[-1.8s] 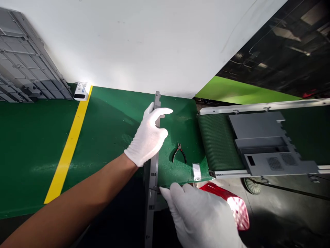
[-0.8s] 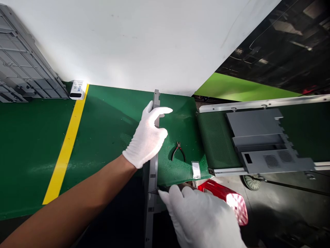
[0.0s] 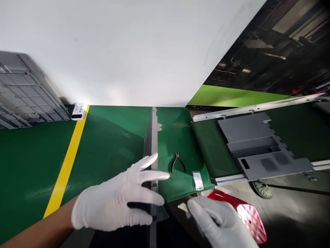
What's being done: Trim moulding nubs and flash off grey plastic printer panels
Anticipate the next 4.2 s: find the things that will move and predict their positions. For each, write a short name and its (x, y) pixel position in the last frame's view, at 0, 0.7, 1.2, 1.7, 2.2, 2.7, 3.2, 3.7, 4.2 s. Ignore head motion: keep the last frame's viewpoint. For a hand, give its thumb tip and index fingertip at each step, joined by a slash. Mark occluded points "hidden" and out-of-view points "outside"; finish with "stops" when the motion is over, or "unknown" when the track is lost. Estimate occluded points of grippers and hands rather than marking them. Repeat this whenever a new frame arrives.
grey plastic printer panel: (153, 180) (154, 182) (155, 182) (152, 171) (156, 162) (153, 159) (153, 164) stops
metal scalpel: (170, 205) (182, 202) (178, 204) (186, 174) (167, 126) (159, 118) (157, 126) (162, 120) (162, 121)
left hand: (151, 213)/(162, 202) (150, 219)/(149, 213) (140, 194)/(163, 202) (151, 174)/(164, 165) (166, 142)/(161, 121) (159, 99)/(161, 102) (165, 106)/(158, 115) stops

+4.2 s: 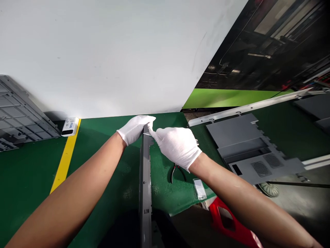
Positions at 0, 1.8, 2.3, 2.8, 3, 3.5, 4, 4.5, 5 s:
grey plastic printer panel: (145, 185) (125, 191) (100, 194) (64, 235) outside outside outside outside outside
metal scalpel: (153, 135) (171, 177) (144, 208) outside outside outside outside outside outside
right hand: (162, 135)/(157, 135) (164, 177)/(165, 185) (132, 226)/(125, 199) unknown

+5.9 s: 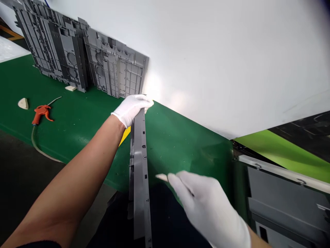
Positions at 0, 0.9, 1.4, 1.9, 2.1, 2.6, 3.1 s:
metal scalpel: (170, 180) (148, 112) (148, 112) (148, 113) stops
left hand: (153, 106)/(153, 105) (147, 93)/(150, 104) (150, 94)/(150, 104) stops
right hand: (169, 181)/(186, 201) (148, 109)/(158, 120) (149, 109)/(161, 120) (148, 110)/(161, 120) (149, 110)/(161, 121) stops

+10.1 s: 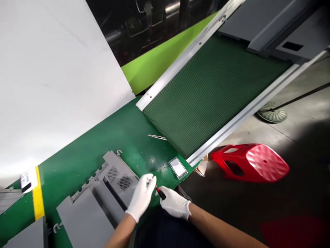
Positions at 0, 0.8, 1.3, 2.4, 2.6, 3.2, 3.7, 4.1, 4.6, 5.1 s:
grey plastic printer panel: hidden (112, 199) (110, 198) (109, 198) (109, 199) (108, 200) (106, 199) (104, 199) (105, 200) (105, 197)
red and black side cutters: (160, 193) (156, 193) (157, 193) (156, 192) (155, 191) (158, 188) (142, 170) (138, 163) (126, 160) (126, 161)
right hand: (163, 206)/(156, 198) (162, 202)/(160, 198) (159, 197)/(160, 197) (153, 191)/(162, 196) (152, 190)/(160, 195) (156, 187)/(163, 194) (139, 168)/(144, 178) (135, 161)/(140, 171) (124, 159)/(130, 167) (123, 161)/(130, 167)

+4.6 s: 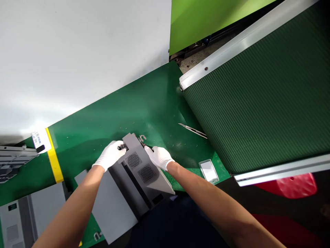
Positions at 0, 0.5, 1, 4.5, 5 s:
grey plastic printer panel: (125, 187) (125, 186) (127, 187) (137, 166) hidden
red and black side cutters: (148, 147) (148, 148) (148, 148) (196, 193) (192, 175)
left hand: (126, 148)/(125, 145) (114, 136)/(113, 134) (150, 136)/(146, 138) (94, 175)/(97, 185) unknown
right hand: (146, 147)/(151, 155) (146, 148)/(151, 155) (145, 148)/(152, 154) (189, 196)/(191, 192) (187, 179)/(187, 179)

